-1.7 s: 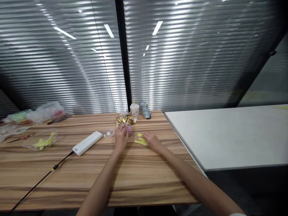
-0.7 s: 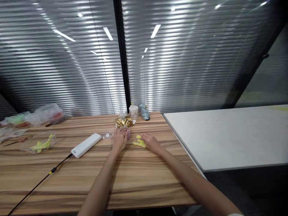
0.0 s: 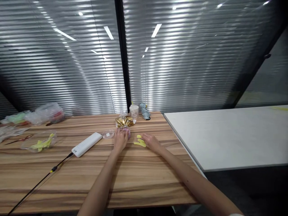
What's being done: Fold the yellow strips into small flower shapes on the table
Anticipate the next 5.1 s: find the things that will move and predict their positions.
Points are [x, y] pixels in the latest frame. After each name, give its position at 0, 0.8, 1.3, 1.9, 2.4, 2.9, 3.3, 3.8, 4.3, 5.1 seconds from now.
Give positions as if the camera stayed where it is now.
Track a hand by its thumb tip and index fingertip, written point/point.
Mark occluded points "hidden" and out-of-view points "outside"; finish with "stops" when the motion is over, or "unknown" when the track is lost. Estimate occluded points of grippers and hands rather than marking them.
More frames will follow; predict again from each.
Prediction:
left hand: [128, 131]/[130, 131] [132, 133]/[135, 132] [135, 134]/[136, 132] [137, 135]/[138, 132] [138, 136]/[138, 132] [138, 136]/[137, 132] stops

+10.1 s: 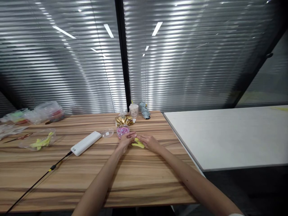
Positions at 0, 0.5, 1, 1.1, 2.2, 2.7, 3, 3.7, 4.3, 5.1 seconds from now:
left hand: [137, 136]/[136, 133] [138, 136]/[136, 134] [136, 135]/[136, 135] [136, 134]/[136, 135] [136, 133]/[137, 136] [137, 133]/[139, 137] stops

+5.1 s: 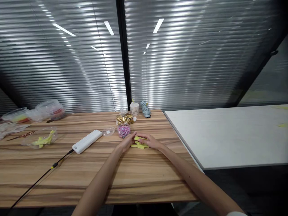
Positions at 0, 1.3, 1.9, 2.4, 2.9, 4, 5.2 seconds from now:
left hand: [137, 132]/[141, 135] [138, 134]/[142, 135] [139, 138]/[142, 134] [139, 138]/[142, 133] [138, 138]/[142, 134] [138, 138]/[142, 133] [137, 131]/[142, 134]
right hand: [139, 140]/[134, 135] [139, 141]/[134, 136] [139, 142]/[135, 142] [139, 141]/[137, 144] [139, 142]/[135, 141] [139, 141]/[134, 139] [140, 138]/[136, 133]

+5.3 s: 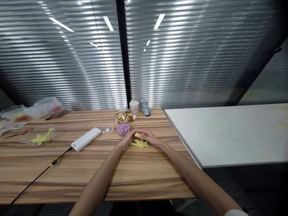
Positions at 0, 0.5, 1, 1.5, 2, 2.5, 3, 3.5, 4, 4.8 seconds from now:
yellow strip: [138, 135] [136, 136] [136, 138] [135, 141] [136, 143] [138, 140] [142, 133] [140, 133] [139, 136] [138, 137]
small pile of yellow strips: [140, 144] [140, 144] [138, 147] [138, 149] stops
left hand: [137, 129]/[141, 132] [136, 129]/[143, 134] [135, 130]/[142, 134] [136, 132]/[143, 133] [135, 132]/[134, 125] [137, 133]/[135, 138] [132, 127]/[134, 124] [139, 135]/[140, 131] [139, 136]/[140, 133] [137, 137]/[136, 139]
right hand: [139, 137]/[135, 132] [138, 138]/[133, 132] [136, 140]/[131, 134] [136, 143]/[132, 140] [137, 145]/[140, 142] [142, 144]/[140, 139] [143, 135]/[139, 135] [142, 134]/[141, 138] [140, 136]/[142, 142] [138, 138]/[139, 142]

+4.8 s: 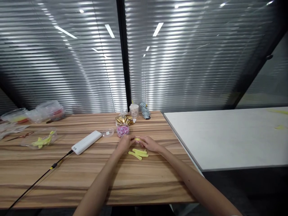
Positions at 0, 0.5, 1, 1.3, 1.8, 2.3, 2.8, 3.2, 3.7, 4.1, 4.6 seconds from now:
yellow strip: [138, 140] [139, 135] [139, 134] [137, 140] [139, 139] [139, 138] [140, 136] [139, 134] [139, 135] [111, 119] [48, 131]
left hand: [137, 140]/[136, 142] [140, 138]/[140, 142] [137, 136]/[137, 139] [135, 138]/[135, 140] [135, 136]/[137, 138] [135, 134]/[137, 137] [140, 138]/[141, 138] [138, 136]/[137, 134] [136, 133]/[136, 133] [105, 121]/[104, 122] [44, 135]/[40, 137]
right hand: [138, 141]/[139, 145] [141, 136]/[141, 139] [142, 137]/[139, 137] [141, 142]/[138, 140] [142, 141]/[138, 139] [142, 140]/[139, 139] [143, 138]/[140, 137] [143, 137]/[139, 135] stops

